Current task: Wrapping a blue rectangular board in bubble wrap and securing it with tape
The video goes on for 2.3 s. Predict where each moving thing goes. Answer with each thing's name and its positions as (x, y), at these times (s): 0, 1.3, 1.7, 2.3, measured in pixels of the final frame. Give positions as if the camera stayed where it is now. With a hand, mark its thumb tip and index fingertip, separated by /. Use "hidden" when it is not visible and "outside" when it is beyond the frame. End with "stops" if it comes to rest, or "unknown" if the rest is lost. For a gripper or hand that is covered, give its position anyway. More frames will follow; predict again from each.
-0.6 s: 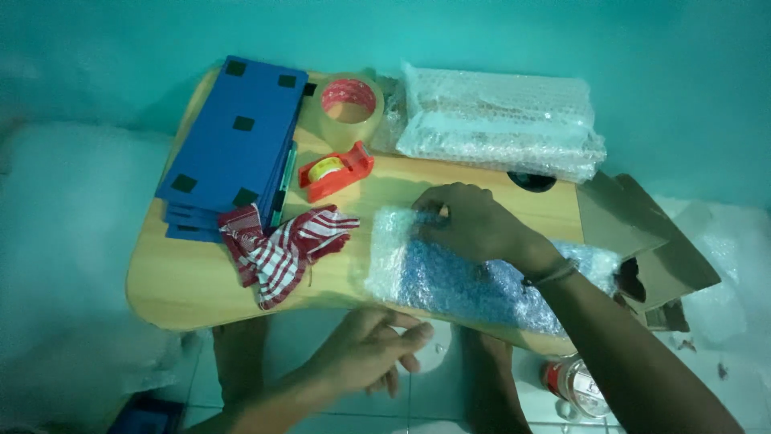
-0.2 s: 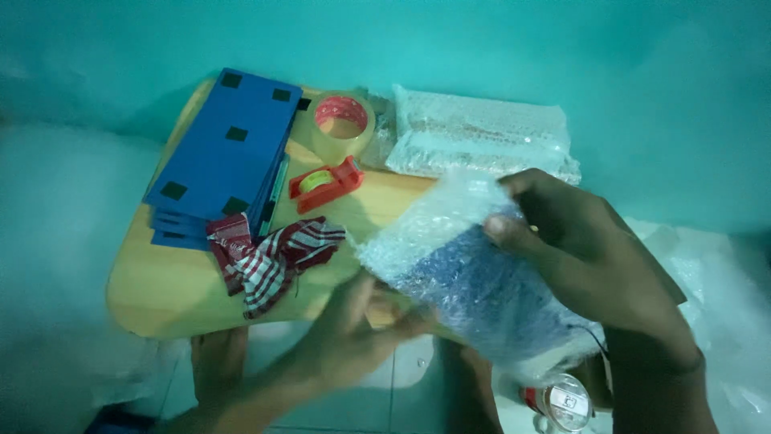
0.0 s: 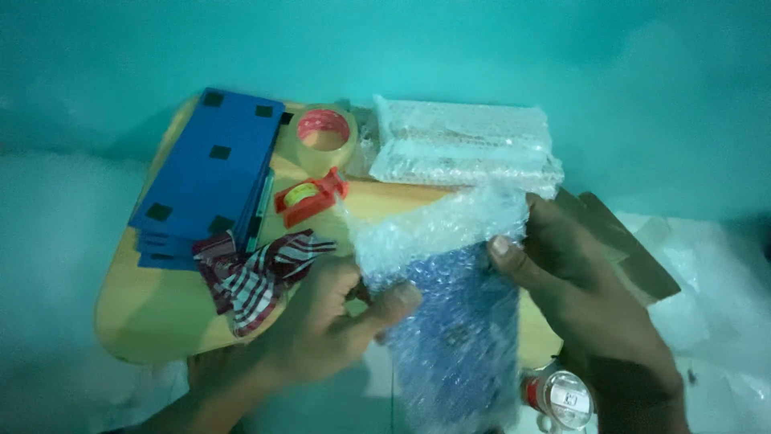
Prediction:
bubble-wrapped blue board: (453, 323) (430, 361) stops
left hand: (408, 304)/(400, 314) (408, 261)/(429, 249) (412, 286)/(423, 261) (402, 282)/(417, 265)
right hand: (492, 251)/(480, 210) (462, 294)/(448, 260) (459, 282)/(449, 263) (455, 303)/(446, 282)

